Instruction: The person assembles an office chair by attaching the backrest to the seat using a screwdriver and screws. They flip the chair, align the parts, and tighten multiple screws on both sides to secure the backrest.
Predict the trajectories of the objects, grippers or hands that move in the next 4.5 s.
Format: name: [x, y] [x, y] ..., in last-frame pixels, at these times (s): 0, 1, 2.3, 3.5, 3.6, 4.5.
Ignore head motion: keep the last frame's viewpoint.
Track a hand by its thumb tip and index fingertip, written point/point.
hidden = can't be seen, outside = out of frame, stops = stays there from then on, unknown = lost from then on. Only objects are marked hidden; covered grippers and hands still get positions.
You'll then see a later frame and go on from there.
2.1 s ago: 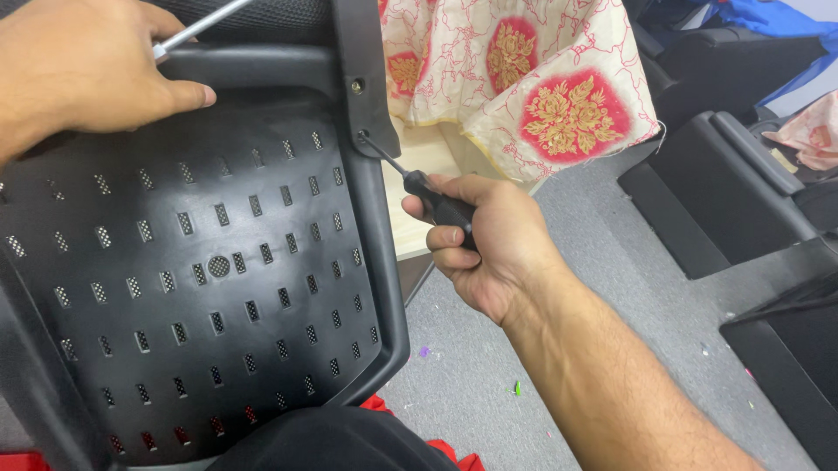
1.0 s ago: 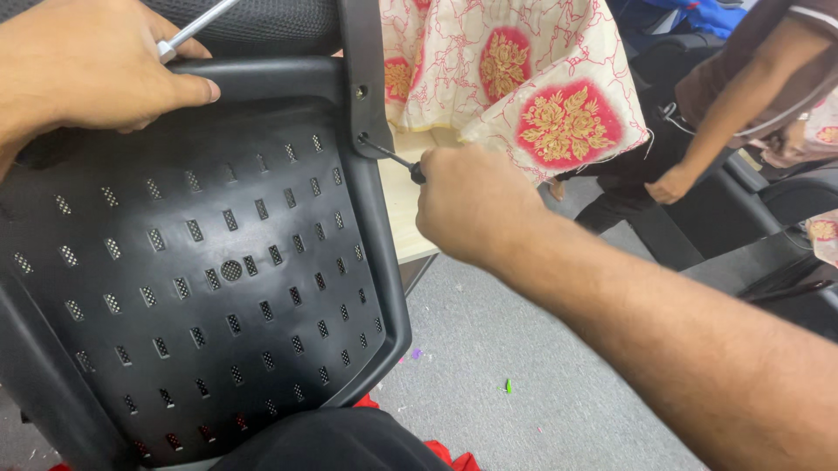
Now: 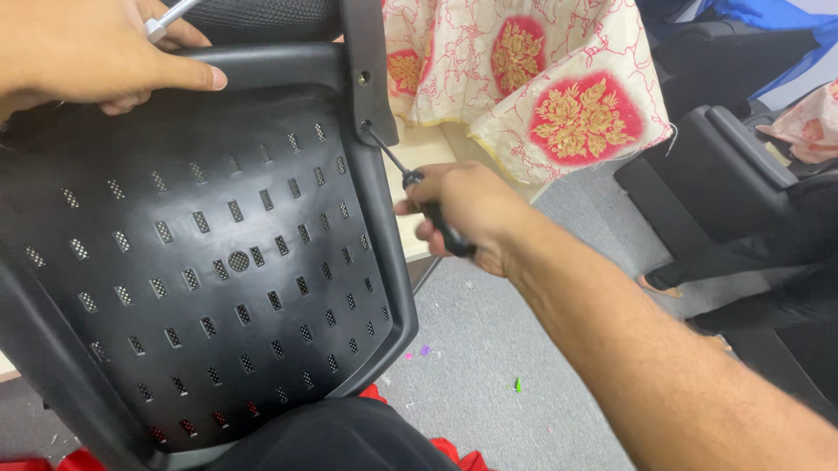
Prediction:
black office chair: [223, 204] [222, 202] [207, 198] stops
right hand: [416, 204]/[411, 197] [442, 182]/[424, 185] [439, 181]/[428, 190] [424, 194]/[418, 190] [434, 183]/[421, 185] [435, 208]/[424, 170]

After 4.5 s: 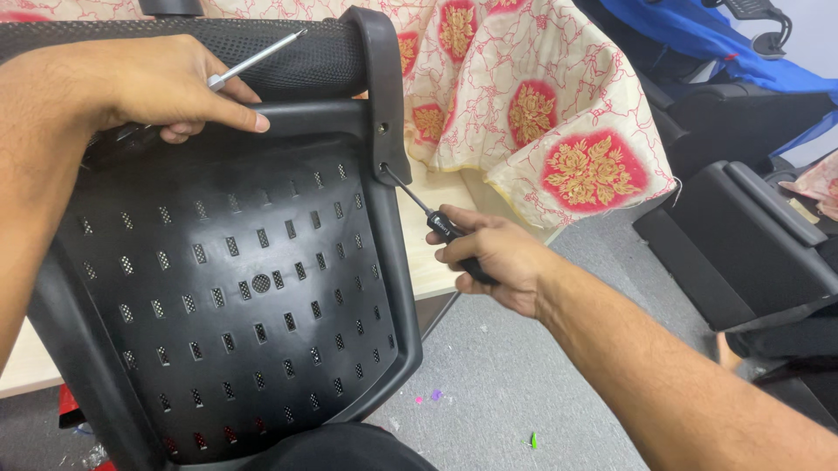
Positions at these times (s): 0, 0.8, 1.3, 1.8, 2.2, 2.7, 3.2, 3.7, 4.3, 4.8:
right hand: [444, 247]/[436, 211] [452, 231]/[450, 216] [445, 231]/[445, 214] [432, 242]/[429, 229] [440, 236]/[435, 211] [445, 231]/[435, 212] [450, 239]/[435, 225] [447, 235]/[441, 222] [441, 241]/[436, 229] [449, 231]/[439, 214]

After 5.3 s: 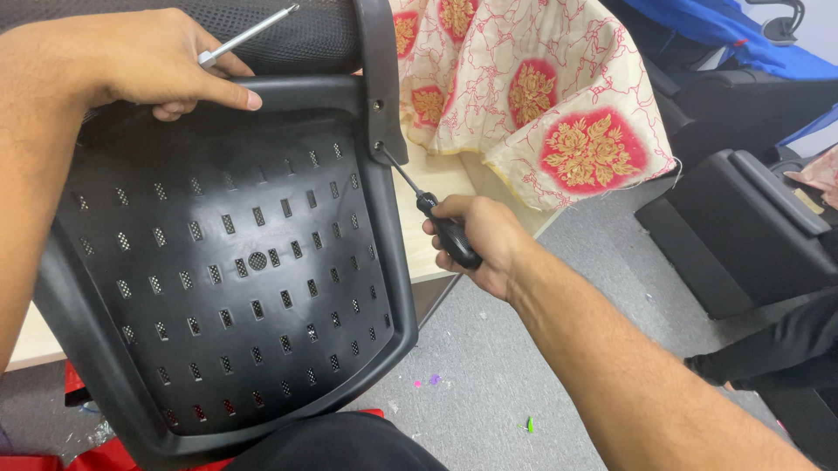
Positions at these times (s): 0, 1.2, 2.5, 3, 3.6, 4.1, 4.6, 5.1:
black-handled flathead screwdriver: [428, 204] [444, 196] [433, 192] [437, 203] [442, 206] [450, 202] [436, 203] [436, 209]
black-handled Phillips screwdriver: [207, 58] [222, 130] [400, 212] [400, 215] [399, 218] [398, 216] [396, 210] [396, 207]
left hand: [248, 109]/[228, 72] [266, 101]/[270, 87] [414, 167]/[435, 174] [415, 179]/[434, 185] [417, 178]/[426, 183] [417, 173]/[422, 181] [410, 167]/[420, 175] [413, 161]/[424, 170]
right hand: [437, 211]/[431, 219] [449, 212]/[451, 185] [457, 230]/[443, 188] [449, 220]/[449, 203] [456, 233]/[454, 202] [454, 234]/[462, 203] [440, 230]/[441, 191] [444, 223]/[447, 194]

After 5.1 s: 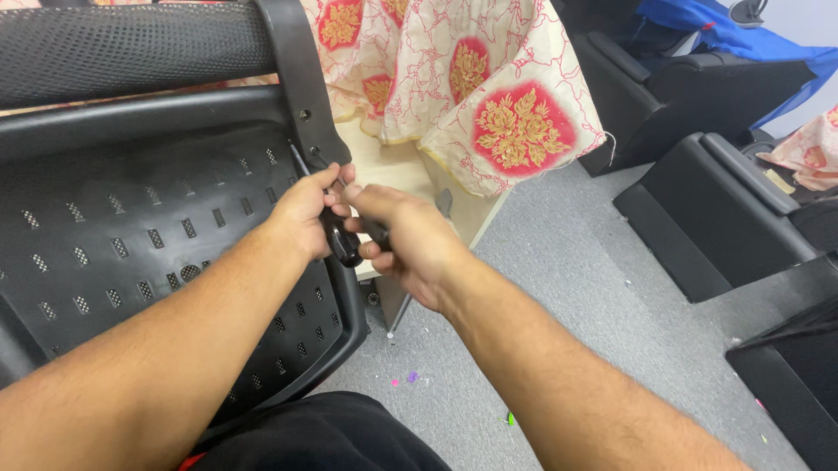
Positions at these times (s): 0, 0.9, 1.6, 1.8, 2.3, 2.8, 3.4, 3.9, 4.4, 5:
black-handled flathead screwdriver: [359, 209] [364, 210] [371, 188] [369, 191] [358, 194] [359, 193] [364, 196] [361, 197] [356, 197] [354, 203]
right hand: [354, 224]/[364, 194] [357, 216]/[367, 184] [394, 218]/[384, 182] [370, 204]/[388, 183] [376, 196]/[369, 200] [374, 217]/[380, 186] [370, 228]/[373, 174] [358, 231]/[368, 183] [358, 218]/[376, 182] [366, 209]/[345, 216]

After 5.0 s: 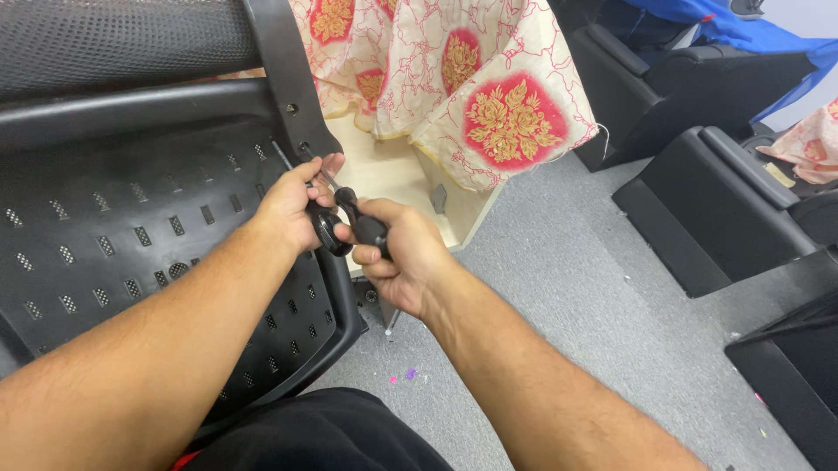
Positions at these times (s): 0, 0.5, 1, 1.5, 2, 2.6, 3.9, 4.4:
black-handled flathead screwdriver: [347, 199] [362, 277] [270, 278] [38, 150] [47, 140] [31, 114] [44, 122] [45, 125]
black-handled Phillips screwdriver: [312, 205] [323, 261] [296, 265] [360, 246] [340, 213] [323, 185] [330, 165] [325, 165]
black office chair: [160, 215] [160, 215] [160, 215] [130, 216] [135, 213] [126, 206] [99, 202] [85, 204]
left hand: [318, 162]/[333, 162] [326, 221]/[333, 230] [298, 224]/[293, 253] [73, 134]/[43, 124] [103, 143]/[34, 106] [101, 114]/[34, 86] [101, 122]/[49, 95] [93, 124]/[47, 94]
right hand: [357, 204]/[337, 211] [339, 305]/[366, 257] [335, 306]/[338, 269] [379, 292]/[365, 272] [352, 229]/[341, 218] [337, 195]/[323, 198] [337, 157]/[334, 163] [326, 168]/[329, 169]

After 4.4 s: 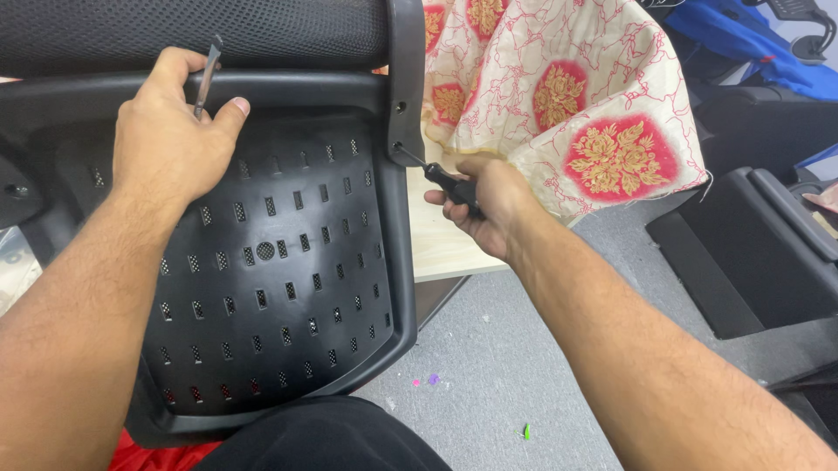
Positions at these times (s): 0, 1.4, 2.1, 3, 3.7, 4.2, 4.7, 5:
black-handled flathead screwdriver: [200, 107] [184, 102] [174, 160] [188, 187] [184, 197] [178, 199] [184, 107] [193, 110]
black-handled Phillips screwdriver: [436, 173] [434, 176] [443, 178] [436, 165] [435, 157] [448, 140] stops
black office chair: [255, 191] [250, 188] [226, 185] [175, 169] [183, 174] [157, 168] [138, 166] [158, 172]
left hand: [243, 111]/[205, 78] [214, 92]/[207, 71] [199, 103]/[209, 74] [203, 115]/[206, 70] [193, 101]/[199, 71] [194, 98]/[196, 67] [198, 91]/[193, 59] [207, 105]/[205, 78]
right hand: [439, 176]/[436, 177] [454, 170]/[443, 177] [465, 176]/[454, 182] [445, 192]/[446, 160] [434, 175]/[442, 173] [452, 162]/[462, 148] [456, 153]/[462, 137] [455, 154]/[464, 136]

